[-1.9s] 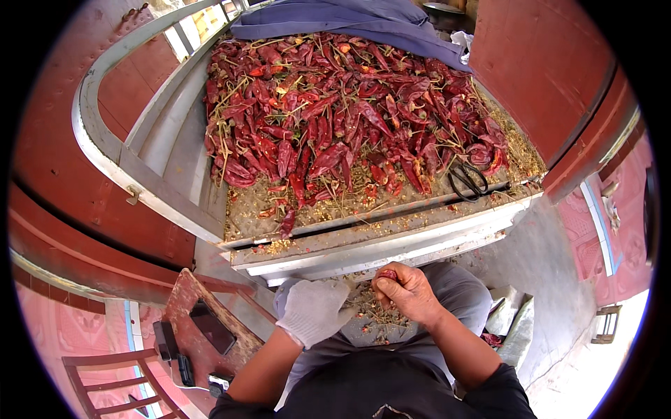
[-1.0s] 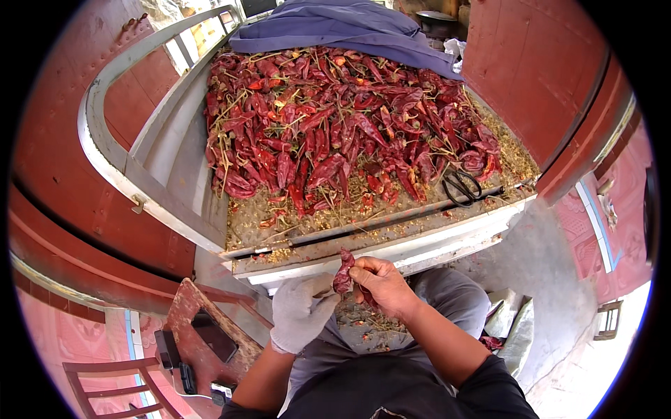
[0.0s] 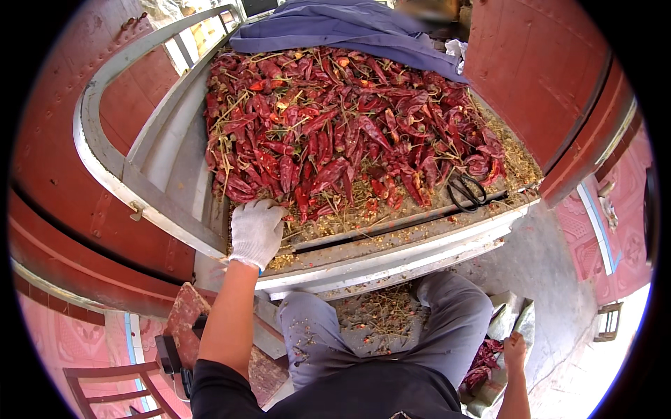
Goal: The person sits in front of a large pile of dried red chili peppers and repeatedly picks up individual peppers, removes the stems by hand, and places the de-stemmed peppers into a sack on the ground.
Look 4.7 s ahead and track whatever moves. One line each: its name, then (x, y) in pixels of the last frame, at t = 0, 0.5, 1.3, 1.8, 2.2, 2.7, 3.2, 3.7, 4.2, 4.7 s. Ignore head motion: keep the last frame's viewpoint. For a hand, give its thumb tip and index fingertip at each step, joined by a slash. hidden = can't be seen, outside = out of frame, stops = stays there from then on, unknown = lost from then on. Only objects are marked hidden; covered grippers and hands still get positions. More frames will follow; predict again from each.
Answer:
small red chili pepper: hidden (334, 269) (379, 333) (393, 311) (492, 320) hidden hidden hidden hidden hidden
dried red chili pepper: (328, 174) (328, 174) (328, 174) (328, 174) (328, 174) (345, 180) (397, 283) (405, 294) (412, 303) (406, 309)
left hand: (278, 220)/(281, 213) (324, 277)/(322, 271) (359, 337)/(363, 330) (383, 326)/(391, 294) (367, 223)/(347, 213) (343, 204)/(329, 216) (384, 293)/(378, 274) (370, 280)/(379, 280) (331, 250)/(326, 236) (314, 207)/(309, 207)
right hand: (509, 340)/(514, 334) (389, 298)/(393, 283) (382, 335)/(380, 346) (403, 291)/(381, 293) (489, 314)/(487, 309) (484, 303)/(485, 296) (392, 294)/(390, 285) (379, 306)/(384, 304) (402, 311)/(400, 303) (394, 318)/(392, 313)

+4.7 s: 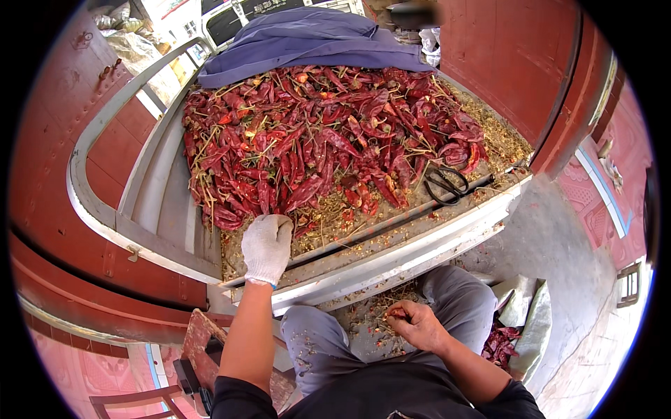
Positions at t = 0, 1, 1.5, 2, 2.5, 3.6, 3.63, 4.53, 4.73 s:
dried red chili pepper: (397, 312) (395, 322) (392, 323) (365, 280) (361, 289) hidden hidden hidden hidden
bright red chili pepper: hidden hidden hidden (289, 238) (353, 260) (353, 304) (353, 305) hidden hidden
left hand: (294, 226)/(289, 227) (289, 218)/(284, 218) (280, 228)/(272, 220) (284, 254)/(280, 249) (294, 270)/(295, 262) (332, 308)/(331, 300) (332, 310)/(331, 301) (294, 220)/(287, 218) (283, 220)/(278, 220)
right hand: (388, 322)/(386, 317) (384, 329)/(383, 325) (383, 332)/(383, 328) (349, 289)/(350, 275) (345, 264)/(343, 263) (333, 321)/(334, 315) (334, 323)/(335, 317) (513, 336)/(522, 324) (510, 309)/(515, 298)

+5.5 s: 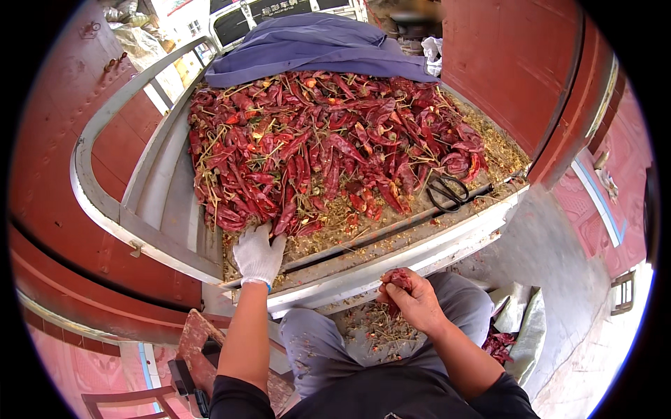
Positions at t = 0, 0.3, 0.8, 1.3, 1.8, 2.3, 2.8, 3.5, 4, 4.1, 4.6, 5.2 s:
dried red chili pepper: (396, 281) (395, 288) (371, 275) (371, 306) (372, 314) (383, 314) (506, 307) hidden hidden hidden hidden hidden
dried red chili pepper: hidden hidden hidden (308, 229) (308, 229) (308, 229) (308, 229) (316, 238) (332, 269) (335, 275) (352, 306) hidden
left hand: (277, 236)/(268, 230) (269, 233)/(262, 230) (350, 299)/(345, 278) (353, 317)/(349, 301) (357, 333)/(341, 327) (363, 335)/(351, 335) (345, 321)/(341, 319) (307, 262)/(302, 263) (363, 305)/(361, 291) (358, 304)/(359, 292) (346, 304)/(349, 300) (345, 320)/(345, 312)
right hand: (387, 287)/(382, 282) (383, 295)/(381, 291) (354, 280)/(347, 276) (361, 319)/(366, 311) (369, 328)/(371, 323) (368, 325)/(365, 327) (499, 312)/(496, 308) (445, 300)/(444, 288) (362, 310)/(368, 303) (359, 313)/(369, 307) (352, 311)/(350, 305) (324, 228)/(328, 223)

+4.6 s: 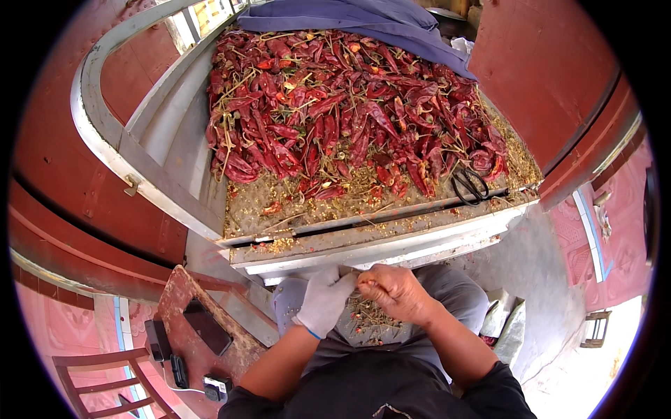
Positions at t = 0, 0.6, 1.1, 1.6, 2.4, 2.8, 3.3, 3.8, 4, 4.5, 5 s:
dried red chili pepper: (367, 283) hidden hidden (435, 235) hidden hidden hidden hidden hidden hidden hidden
small red chili pepper: hidden hidden hidden hidden hidden hidden (314, 214) (365, 285) (356, 286) (373, 285) (391, 281)
bright red chili pepper: hidden hidden hidden hidden hidden hidden hidden (307, 210) (307, 210) (307, 210) (315, 226)
left hand: (351, 280)/(353, 275) (346, 296)/(345, 288) (345, 298)/(349, 289) (301, 229)/(300, 217) (301, 203)/(299, 196) (279, 194)/(294, 180) (302, 230)/(304, 214) (350, 283)/(361, 272) (347, 276)/(355, 278) (342, 283)/(343, 273) (289, 197)/(285, 192)
right hand: (362, 289)/(359, 281) (338, 195)/(342, 191) (333, 181)/(336, 176) (442, 235)/(442, 237) (481, 283)/(482, 276) (365, 257)/(363, 247) (345, 251)/(347, 229) (353, 297)/(346, 292) (351, 300)/(350, 293) (368, 295)/(362, 296) (384, 289)/(381, 292)

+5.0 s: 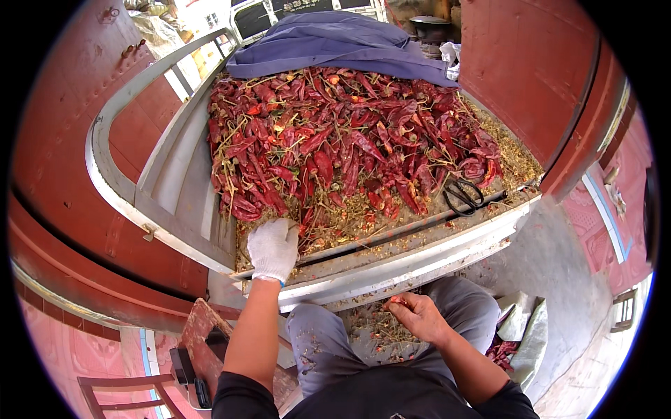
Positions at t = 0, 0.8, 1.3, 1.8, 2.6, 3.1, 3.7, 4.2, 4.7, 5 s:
small red chili pepper: (395, 300) (355, 273) hidden hidden hidden hidden hidden hidden hidden hidden
bright red chili pepper: (314, 255) (327, 277) (393, 273) (454, 286) hidden hidden hidden hidden hidden hidden
slender red chili pepper: hidden (305, 222) (305, 222) (305, 222) (305, 222) (317, 234) (410, 312) (371, 291) (443, 294) hidden
left hand: (294, 230)/(290, 225) (307, 274)/(312, 269) (315, 270)/(319, 254) (404, 308)/(398, 294) (294, 246)/(286, 243) (303, 258)/(302, 255) (292, 249)/(285, 240) (346, 298)/(345, 290) (362, 309)/(361, 293) (384, 238)/(385, 221)
right hand: (388, 308)/(387, 310) (342, 284)/(338, 264) (400, 279)/(395, 276) (462, 292)/(458, 294) (516, 349)/(524, 341) (458, 303)/(454, 297) (416, 301)/(406, 307) (362, 295)/(361, 287) (453, 289)/(449, 290) (511, 331)/(511, 333)

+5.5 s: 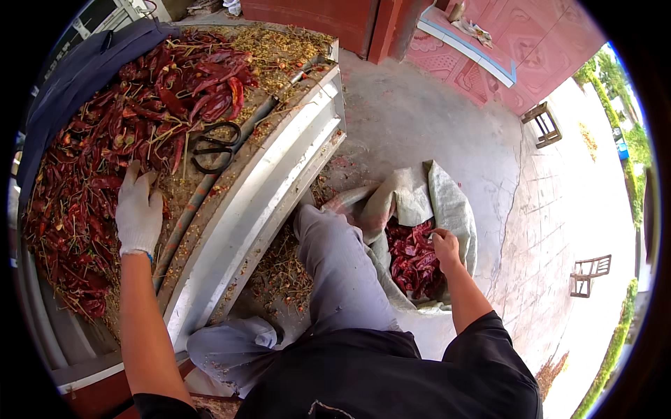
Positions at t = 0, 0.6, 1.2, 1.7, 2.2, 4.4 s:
long dried red chili pepper: hidden (96, 231) (87, 258) (154, 276) (198, 311) (215, 303)
left hand: (148, 191)/(144, 176) (95, 261)/(93, 253) (91, 292)/(90, 287) (176, 317)/(174, 310) (191, 321)/(189, 310) (208, 319)/(205, 305)
right hand: (435, 235)/(434, 231) (386, 277)/(385, 265) (358, 249)/(355, 238) (153, 286)/(154, 283) (198, 326)/(198, 310) (227, 305)/(224, 297)

